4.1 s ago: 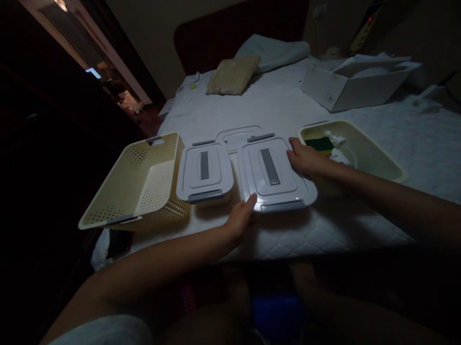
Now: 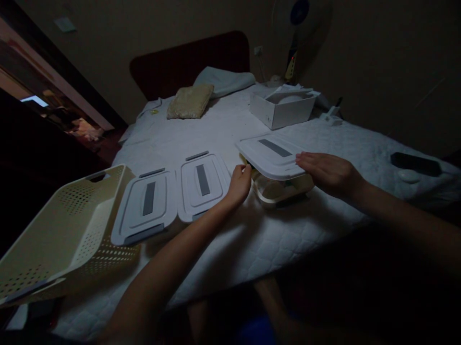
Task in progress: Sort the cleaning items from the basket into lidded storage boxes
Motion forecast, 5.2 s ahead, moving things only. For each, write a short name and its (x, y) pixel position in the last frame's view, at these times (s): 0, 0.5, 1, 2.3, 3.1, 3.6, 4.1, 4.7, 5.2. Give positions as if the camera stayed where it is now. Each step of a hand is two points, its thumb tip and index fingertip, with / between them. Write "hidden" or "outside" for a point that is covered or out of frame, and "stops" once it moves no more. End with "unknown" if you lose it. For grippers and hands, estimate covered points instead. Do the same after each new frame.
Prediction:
white box lid with grey handle: (274, 152) (278, 159) (273, 164) (273, 167) (271, 169) (269, 171) (270, 170) stops
left hand: (249, 164)/(251, 169) (256, 170)/(258, 171) (255, 176)/(255, 172) (253, 176)/(259, 185) (256, 177)/(256, 192) (257, 178)/(254, 194) (256, 179)/(253, 195) (256, 178)/(256, 195) (283, 216)/(285, 198)
right hand: (307, 172)/(290, 168) (304, 186)/(290, 183) (302, 185)/(288, 184) (300, 162)/(298, 169) (298, 160)/(300, 171) (298, 161)/(301, 170) (300, 160)/(301, 170) (292, 204)/(284, 203) (294, 203)/(286, 201)

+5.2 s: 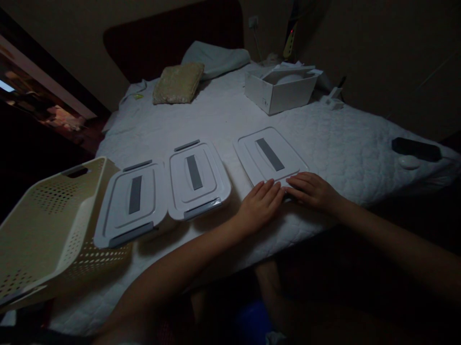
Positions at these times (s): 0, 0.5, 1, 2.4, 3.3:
left hand: (281, 208)/(284, 189) (275, 200)/(281, 192) (279, 201)/(279, 191) (282, 204)/(281, 191) (245, 129)/(240, 129)
right hand: (293, 194)/(284, 193) (298, 194)/(291, 184) (298, 195)/(293, 182) (294, 190)/(292, 182) (255, 127)/(255, 120)

